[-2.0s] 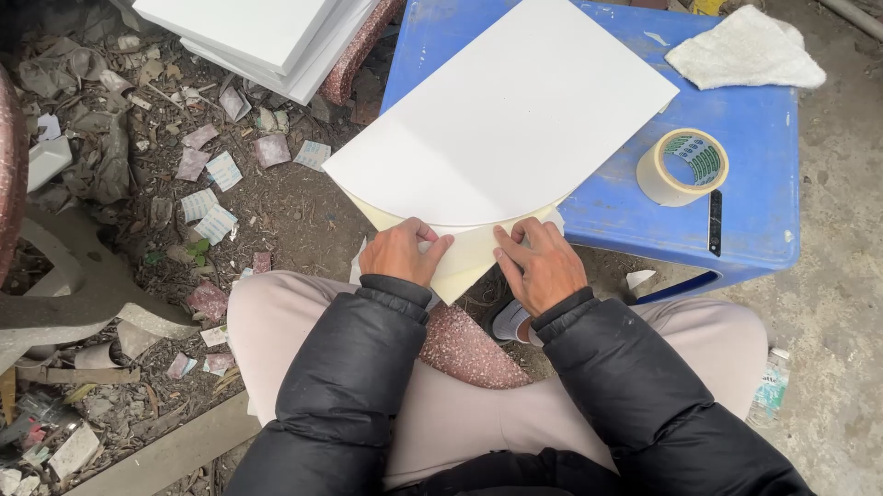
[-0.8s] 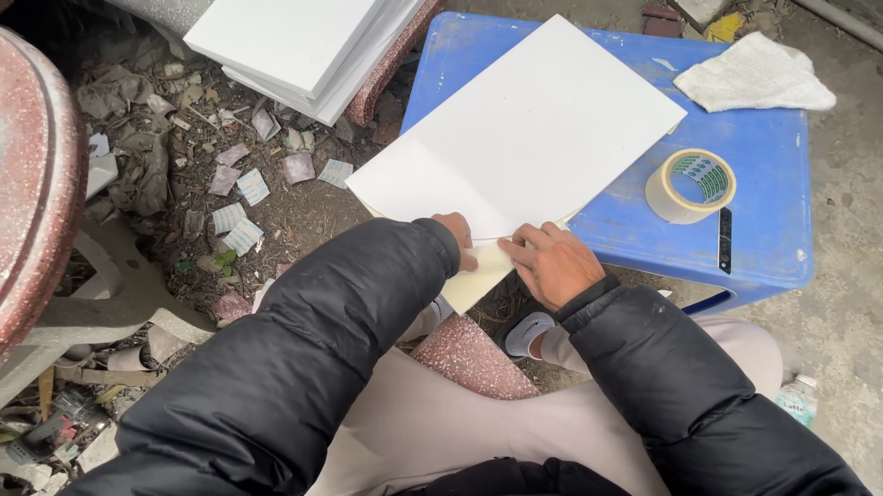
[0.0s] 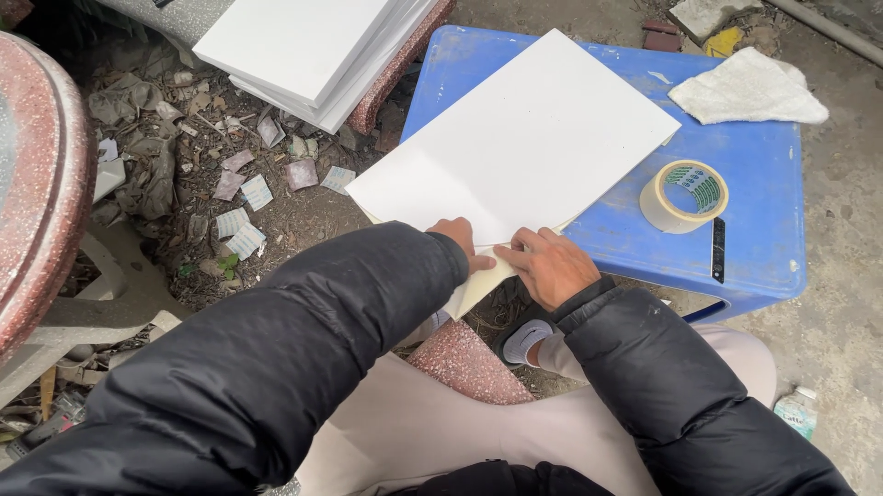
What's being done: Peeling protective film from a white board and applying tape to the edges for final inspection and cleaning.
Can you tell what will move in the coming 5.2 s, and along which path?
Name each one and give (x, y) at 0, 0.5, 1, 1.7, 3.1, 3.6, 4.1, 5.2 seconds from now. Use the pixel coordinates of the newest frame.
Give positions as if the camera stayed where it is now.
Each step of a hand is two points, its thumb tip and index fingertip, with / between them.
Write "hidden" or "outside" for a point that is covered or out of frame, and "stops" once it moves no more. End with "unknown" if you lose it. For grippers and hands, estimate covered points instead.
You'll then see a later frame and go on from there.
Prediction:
strip of masking tape: (487, 267) (491, 270) (499, 267) (476, 316) (481, 285) (473, 274) stops
left hand: (493, 263)/(468, 255) (486, 254)/(472, 246) (487, 253)/(478, 258) (449, 325)/(459, 305) (458, 289)/(451, 273) (439, 266)/(435, 258) (438, 263)/(436, 259) (443, 259)/(437, 258)
right hand: (515, 262)/(500, 253) (520, 259)/(500, 254) (516, 264)/(502, 256) (543, 256)/(529, 236) (502, 275)/(512, 269) (506, 259)/(510, 256) (512, 260)/(517, 257) (512, 251)/(516, 255)

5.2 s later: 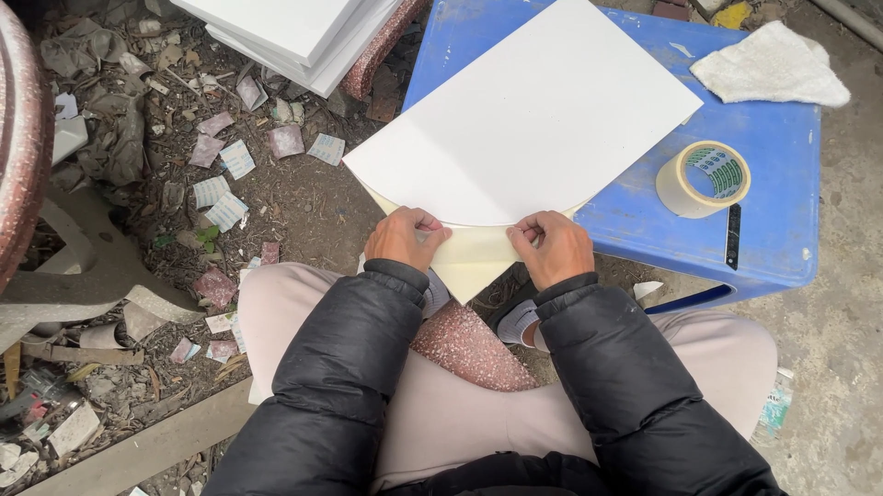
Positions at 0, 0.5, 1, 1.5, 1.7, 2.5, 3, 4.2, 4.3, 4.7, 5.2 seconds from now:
strip of masking tape: (477, 245) (478, 246) (478, 245) (478, 245) (478, 246) (478, 244) (479, 245) (477, 246) (477, 245) (474, 244) (459, 246)
left hand: (444, 233)/(438, 232) (444, 232)/(436, 232) (443, 231)/(436, 231) (443, 234)/(437, 232) (442, 233)/(437, 232) (442, 228)/(436, 228) (442, 232)/(436, 232) (441, 227)/(434, 227) (442, 227)/(435, 228) (438, 223)/(431, 223) (430, 229)/(421, 228)
right hand: (517, 226)/(521, 231) (517, 228)/(522, 231) (517, 228)/(522, 230) (516, 230)/(521, 230) (516, 229)/(522, 231) (516, 228)/(520, 231) (518, 229)/(525, 230) (513, 253)/(508, 233) (516, 252)/(511, 233) (485, 264)/(500, 243) (445, 281)/(464, 238)

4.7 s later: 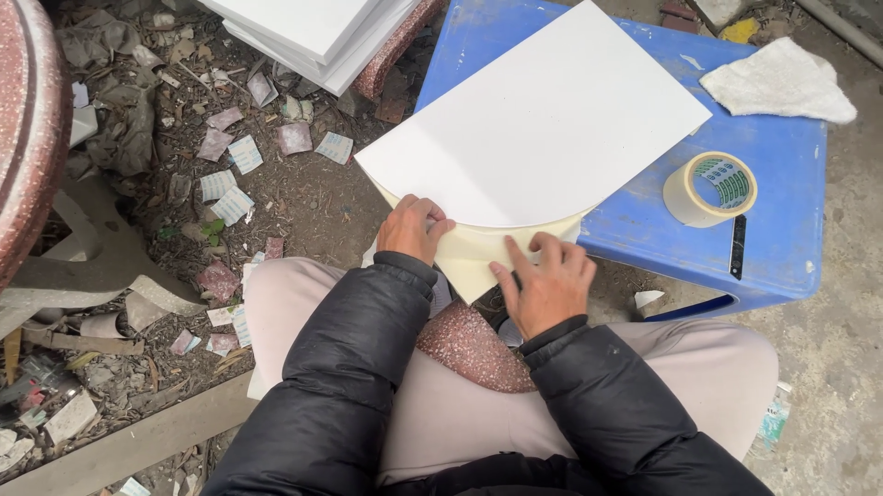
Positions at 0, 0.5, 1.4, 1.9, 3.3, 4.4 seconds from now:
white board with taped corner: (530, 142) (530, 141) (530, 143) (528, 142) (514, 146) (510, 149)
strip of masking tape: (483, 245) (467, 247) (485, 245) (477, 244) (445, 240) (446, 238)
left hand: (448, 223)/(440, 222) (440, 229)/(430, 227) (443, 224)/(433, 224) (482, 262)/(440, 257) (498, 255)/(489, 260) (480, 267)/(481, 251)
right hand: (493, 265)/(509, 245) (453, 280)/(474, 238) (529, 276)/(544, 237) (559, 266)/(589, 238) (528, 239)/(515, 238) (531, 229)/(530, 231)

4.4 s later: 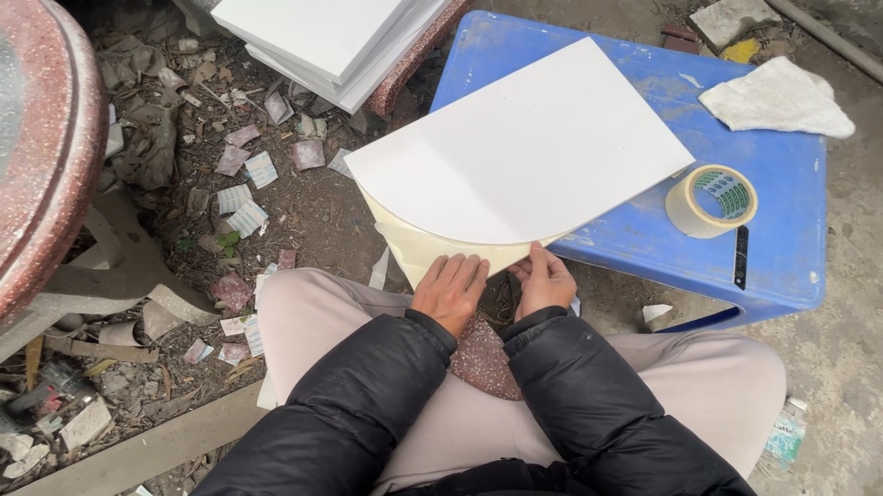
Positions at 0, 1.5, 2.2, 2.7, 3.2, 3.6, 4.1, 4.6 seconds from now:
white board with taped corner: (515, 167) (547, 184) (548, 184) (547, 183) (549, 183) (551, 183) (556, 176) (550, 183)
strip of masking tape: (453, 252) (501, 289) (484, 289) (481, 288) (480, 289) (483, 289) (484, 290) (463, 310)
left hand: (485, 280)/(486, 265) (494, 292)/(428, 276) (467, 280)/(456, 274) (467, 281)/(457, 278) (479, 283)/(469, 281) (478, 282)/(471, 283) (482, 284)/(480, 293) (459, 308)/(460, 308)
right hand: (535, 244)/(535, 246) (543, 274)/(531, 263) (486, 323)/(488, 293) (484, 324)/(484, 293) (485, 303)/(483, 278) (492, 302)/(483, 276) (490, 305)/(482, 277) (497, 307)/(487, 272)

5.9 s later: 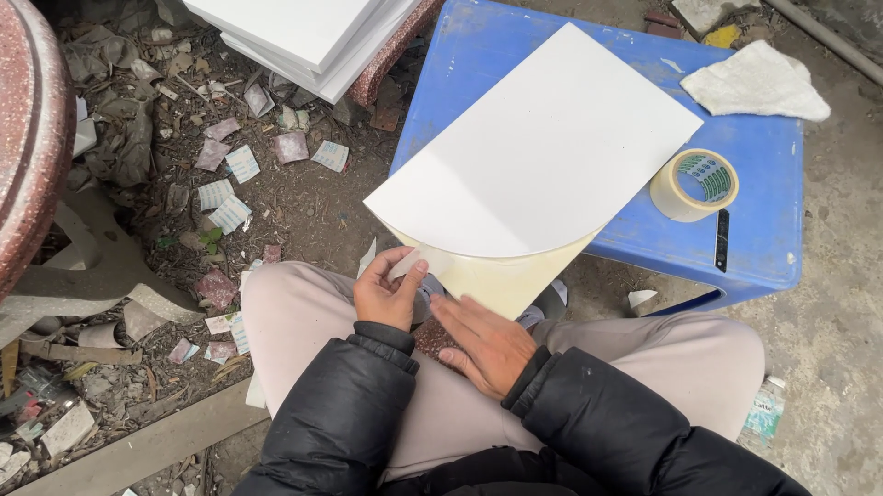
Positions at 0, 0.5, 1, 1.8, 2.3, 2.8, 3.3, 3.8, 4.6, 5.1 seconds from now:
strip of masking tape: (406, 265) (431, 262) (429, 272) (439, 276) (472, 283) (476, 285) (468, 281) (469, 279) (463, 275) (459, 269)
left hand: (421, 261)/(412, 252) (447, 271)/(428, 250) (434, 269)/(434, 263) (448, 274)/(443, 260) (463, 271)/(454, 266) (470, 275)/(468, 270) (455, 274)/(450, 260) (451, 263)/(450, 263) (442, 260)/(431, 245) (436, 256)/(423, 235)
right hand: (440, 355)/(433, 306) (481, 312)/(480, 302) (550, 271)/(544, 261) (538, 271)/(534, 268) (485, 287)/(492, 279) (482, 284)/(488, 274) (486, 276)/(490, 269) (488, 274)/(486, 273) (484, 266)/(494, 258) (481, 266)/(488, 260)

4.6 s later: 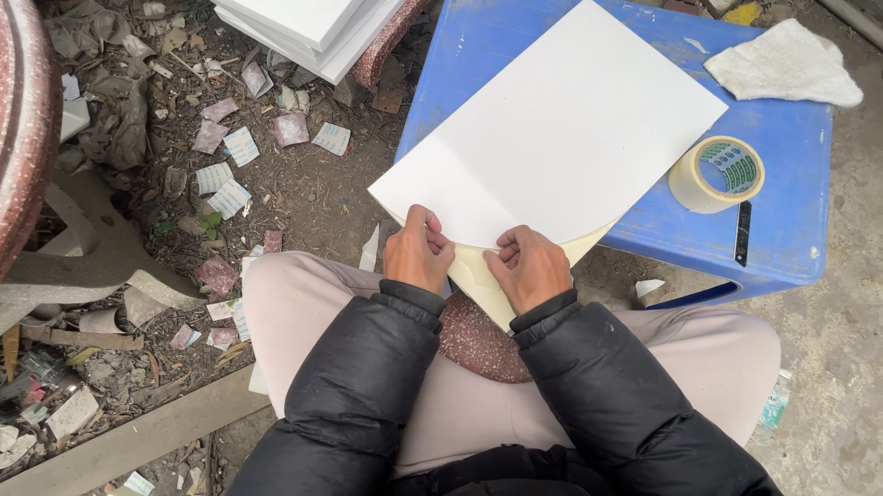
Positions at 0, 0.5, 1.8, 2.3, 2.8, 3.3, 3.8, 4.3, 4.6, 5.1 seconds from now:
strip of masking tape: (470, 263) (466, 258) (463, 258) (459, 258) (470, 260) (473, 261) (475, 261) (487, 263) stops
left hand: (448, 247)/(437, 233) (442, 243)/(429, 221) (452, 233)/(449, 230) (453, 237)/(448, 232) (451, 237)/(445, 231) (469, 245)/(470, 230) (482, 298)/(497, 280) (468, 288)/(485, 272) (474, 293)/(494, 277) (492, 294)/(511, 276)
right hand: (491, 255)/(502, 246) (489, 254)/(496, 248) (491, 269)/(483, 257) (477, 269)/(472, 261) (508, 271)/(499, 257) (493, 280)/(486, 257) (540, 293)/(550, 273) (548, 306)/(540, 260) (589, 269)/(575, 244) (572, 275)/(568, 251)

